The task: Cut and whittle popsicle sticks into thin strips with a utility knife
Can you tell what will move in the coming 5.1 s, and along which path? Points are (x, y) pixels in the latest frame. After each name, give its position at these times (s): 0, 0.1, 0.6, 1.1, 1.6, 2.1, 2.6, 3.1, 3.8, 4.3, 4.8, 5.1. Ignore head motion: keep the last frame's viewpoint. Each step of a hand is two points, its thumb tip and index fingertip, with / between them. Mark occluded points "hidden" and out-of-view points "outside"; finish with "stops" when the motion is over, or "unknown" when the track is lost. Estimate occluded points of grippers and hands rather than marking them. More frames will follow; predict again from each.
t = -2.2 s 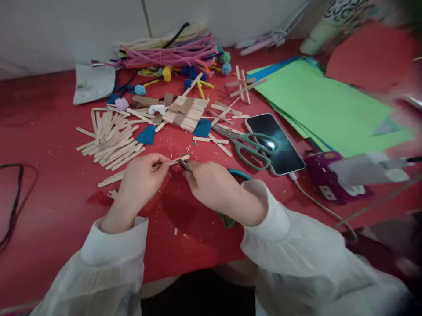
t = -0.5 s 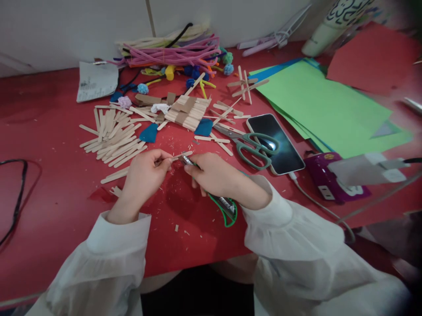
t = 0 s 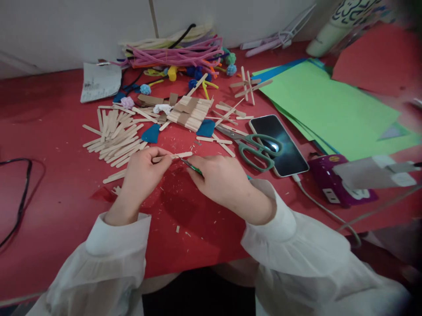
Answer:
green utility knife: (198, 171) (197, 173) (193, 171) (198, 169) (207, 183) (207, 187) (204, 183) (208, 185) (207, 187) (202, 163) (196, 168) (194, 170)
wooden popsicle stick: (175, 156) (175, 157) (175, 157) (176, 156) (176, 149) (176, 143) (174, 141) (176, 143) (177, 142) (181, 140) (178, 147) (174, 155)
left hand: (171, 158)/(172, 161) (170, 158)/(173, 161) (171, 159)/(173, 163) (172, 156)/(174, 158) (171, 150)/(173, 151) (168, 147)/(170, 146) (165, 144)/(166, 148) (170, 148)/(170, 150) (168, 147)/(168, 151) (178, 151)/(178, 155) (170, 151)/(176, 138) (170, 143)/(179, 147)
right hand: (191, 168)/(193, 171) (193, 168)/(193, 170) (194, 169)/(194, 170) (190, 170)/(191, 174) (187, 164)/(190, 175) (183, 157)/(187, 169) (184, 158)/(191, 174) (185, 160)/(190, 174) (184, 159)/(188, 172) (187, 158)/(191, 169) (193, 166)/(191, 166) (193, 170)/(191, 169)

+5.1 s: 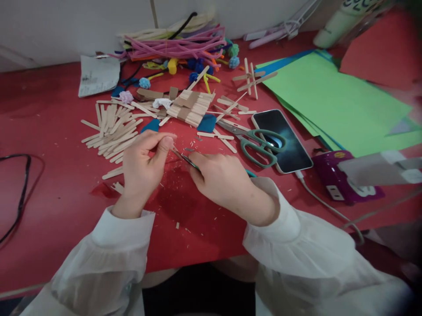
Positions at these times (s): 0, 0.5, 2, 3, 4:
green utility knife: (194, 166) (196, 167) (195, 171) (185, 166) (193, 166)
wooden popsicle stick: (174, 150) (173, 151) (173, 159) (175, 160) (173, 151)
right hand: (194, 165)/(192, 165) (190, 164)/(188, 162) (191, 169)/(191, 172) (196, 172)/(191, 175) (192, 167)/(192, 169)

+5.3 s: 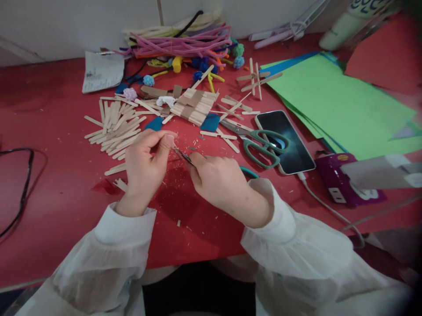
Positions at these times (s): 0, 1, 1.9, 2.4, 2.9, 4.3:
right hand: (195, 165)/(195, 168) (188, 165)/(191, 176) (193, 166)/(191, 167) (194, 164)/(192, 166) (190, 164)/(190, 171) (194, 165)/(194, 169)

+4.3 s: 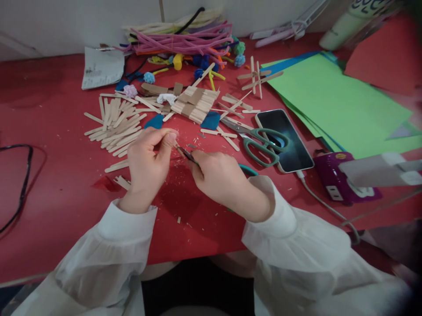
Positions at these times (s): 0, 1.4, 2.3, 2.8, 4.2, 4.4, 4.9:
green utility knife: (194, 162) (210, 184) (209, 167) (208, 158) (206, 183) (209, 188) (205, 189)
wooden popsicle stick: (177, 147) (176, 145) (185, 123) (173, 116) (172, 132) (176, 132) (180, 133)
left hand: (173, 132)/(178, 137) (169, 131)/(175, 136) (189, 134)/(187, 137) (181, 138)/(175, 136) (164, 143)/(170, 148) (166, 141)/(170, 147) (171, 144)/(173, 150)
right hand: (195, 162)/(195, 167) (185, 160)/(190, 170) (184, 138)/(193, 147) (184, 134)/(188, 133) (179, 154)/(185, 155) (179, 157)/(185, 158) (178, 156)/(180, 157)

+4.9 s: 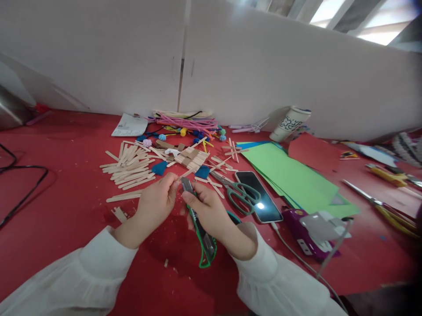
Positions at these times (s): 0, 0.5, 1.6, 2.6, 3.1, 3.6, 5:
green utility knife: (199, 222) (200, 225) (197, 196) (203, 224) (196, 198) (191, 191) (195, 207)
wooden popsicle stick: (184, 176) (187, 176) (183, 171) (189, 175) (186, 177) (184, 176) (176, 193)
left hand: (177, 182)/(176, 188) (180, 182)/(180, 190) (185, 185)/(183, 189) (180, 185)/(181, 188) (185, 190)/(188, 192) (189, 191)/(190, 195) (174, 180)/(178, 178)
right hand: (182, 191)/(182, 193) (184, 190)/(183, 196) (190, 193)/(190, 197) (188, 192)/(185, 197) (191, 197)/(190, 195) (194, 198)/(193, 196) (191, 209)/(188, 208)

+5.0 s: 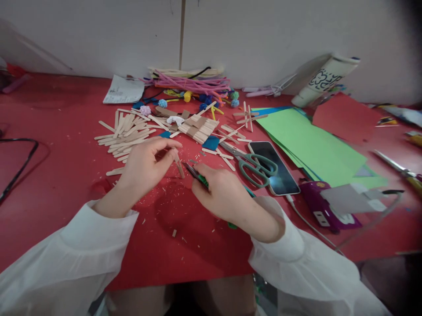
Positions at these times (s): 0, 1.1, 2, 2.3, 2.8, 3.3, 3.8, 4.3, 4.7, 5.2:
green utility knife: (201, 180) (192, 178) (197, 178) (201, 181) (198, 183) (197, 183) (192, 177) (194, 178) (193, 178) (189, 176)
wooden popsicle stick: (179, 165) (185, 168) (181, 159) (182, 167) (184, 171) stops
left hand: (176, 150)/(181, 148) (183, 154)/(187, 149) (174, 149)/(177, 144) (173, 151)/(179, 145) (180, 155)/(187, 150) (183, 157)/(187, 149) (184, 156)/(188, 152) (179, 156)/(182, 154) (182, 157)/(185, 158) (182, 157)/(185, 161)
right hand: (197, 182)/(193, 181) (199, 185)/(194, 182) (203, 182)/(196, 176) (200, 182)/(195, 180) (197, 183)/(194, 182) (199, 184)/(195, 184) (205, 188)/(198, 185) (200, 185)/(195, 186) (198, 184)/(194, 186) (200, 187)/(194, 187)

